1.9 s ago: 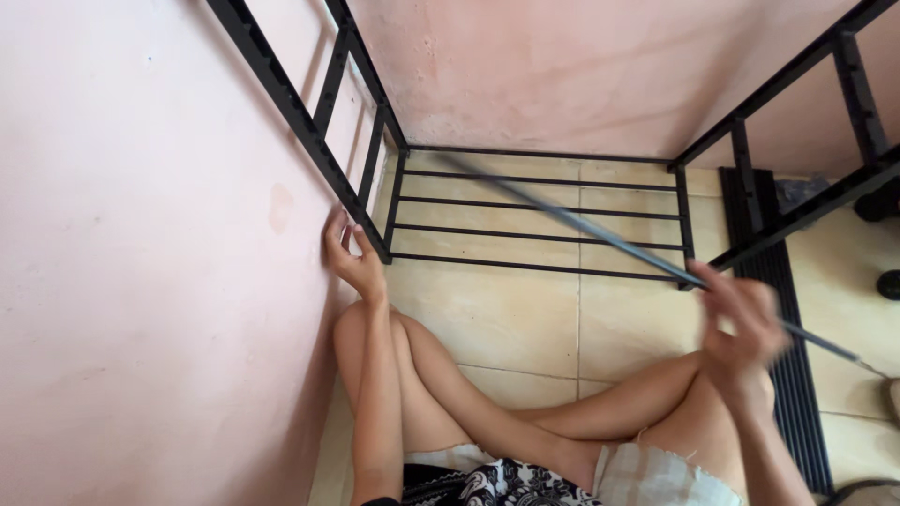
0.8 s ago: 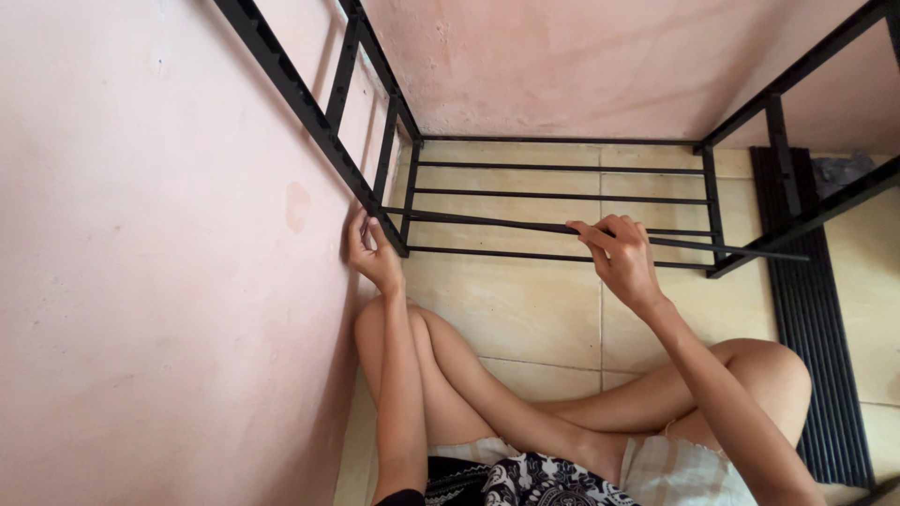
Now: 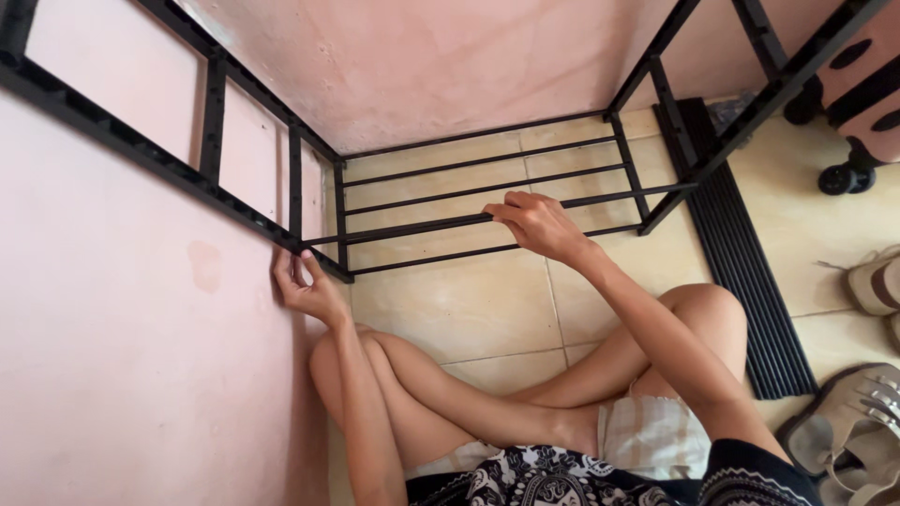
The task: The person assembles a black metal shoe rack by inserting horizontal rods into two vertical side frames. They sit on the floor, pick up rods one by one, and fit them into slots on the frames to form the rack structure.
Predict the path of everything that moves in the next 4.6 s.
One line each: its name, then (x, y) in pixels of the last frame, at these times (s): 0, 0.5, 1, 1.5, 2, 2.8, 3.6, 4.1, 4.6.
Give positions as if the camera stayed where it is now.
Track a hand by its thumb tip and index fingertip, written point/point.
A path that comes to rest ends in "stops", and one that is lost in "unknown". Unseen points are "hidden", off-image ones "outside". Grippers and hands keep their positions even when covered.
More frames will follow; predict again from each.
black ladder-like rack side frame: (717, 77) (717, 77) (717, 77) (717, 77) (715, 61) (707, 59) (701, 62) (704, 59) (693, 58)
left hand: (303, 252)/(287, 246) (313, 254)/(274, 256) (624, 200)/(618, 174) (634, 191)/(671, 170) (627, 196)/(679, 174) (625, 191)/(671, 163) (622, 192)/(666, 171) (641, 184)/(656, 147) (311, 260)/(271, 257)
right hand: (501, 219)/(487, 209) (494, 221)/(483, 210) (491, 229)/(482, 206) (690, 231)/(678, 226) (699, 165)/(682, 161) (703, 161)/(684, 161) (698, 160)/(677, 158) (719, 158)/(674, 147) (722, 150)/(690, 125)

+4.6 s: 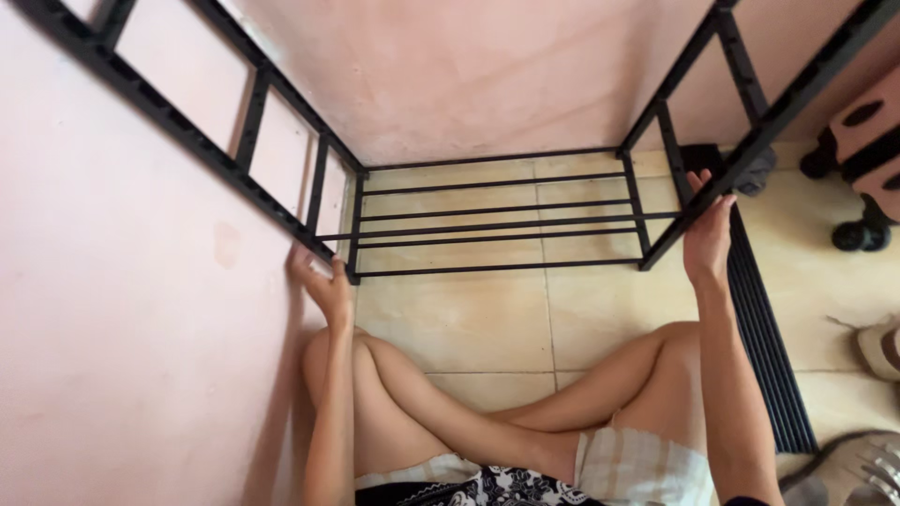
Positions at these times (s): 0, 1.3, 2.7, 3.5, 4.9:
black metal rod: hidden hidden hidden (585, 137) (525, 134)
left hand: (335, 255)/(300, 247) (336, 255)/(315, 233) (452, 289)/(458, 286) (428, 273)/(436, 268) (332, 151)/(329, 129)
right hand: (731, 199)/(704, 174) (759, 218)/(720, 192) (748, 278)/(754, 278) (522, 145)/(502, 125) (500, 133)/(498, 128)

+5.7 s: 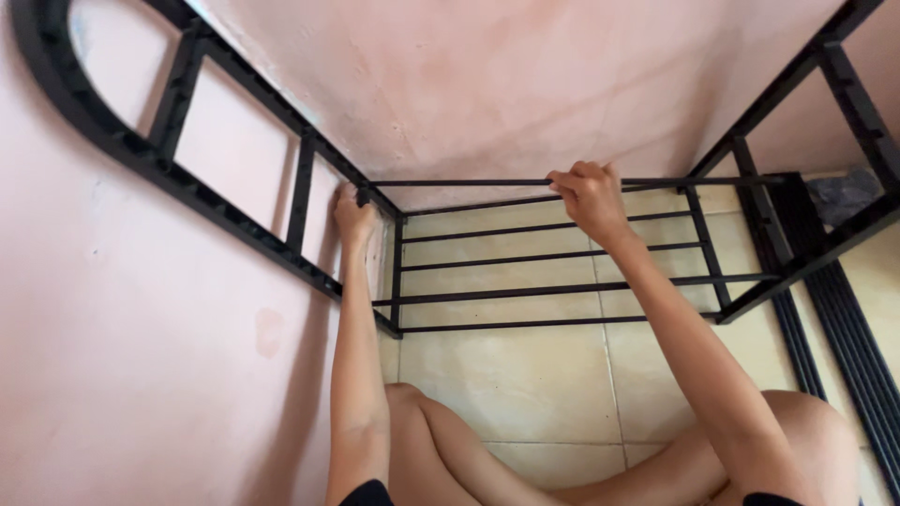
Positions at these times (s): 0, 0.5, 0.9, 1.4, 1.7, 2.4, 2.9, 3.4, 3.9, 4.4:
black metal rod: (577, 181) (571, 146) (568, 155) (556, 163) (564, 165) (560, 157) (557, 156) (545, 153) (539, 153) (537, 154)
black ladder-like rack side frame: (813, 157) (813, 157) (813, 157) (813, 157) (813, 157) (813, 157) (809, 155) (830, 154) stops
left hand: (361, 202)/(357, 181) (354, 206)/(348, 179) (354, 204)/(350, 179) (485, 162)/(473, 140) (633, 137)/(644, 107) (745, 147)/(742, 135) (722, 150)/(746, 134) (716, 155)/(746, 129) (716, 152)/(737, 132) (715, 153)/(732, 129)
right hand: (555, 183)/(550, 179) (550, 146)/(542, 154) (548, 159)/(548, 169) (548, 162)/(548, 163) (570, 178)/(570, 149) (795, 173)/(798, 153) (740, 147)/(768, 110) (748, 145)/(771, 121) stops

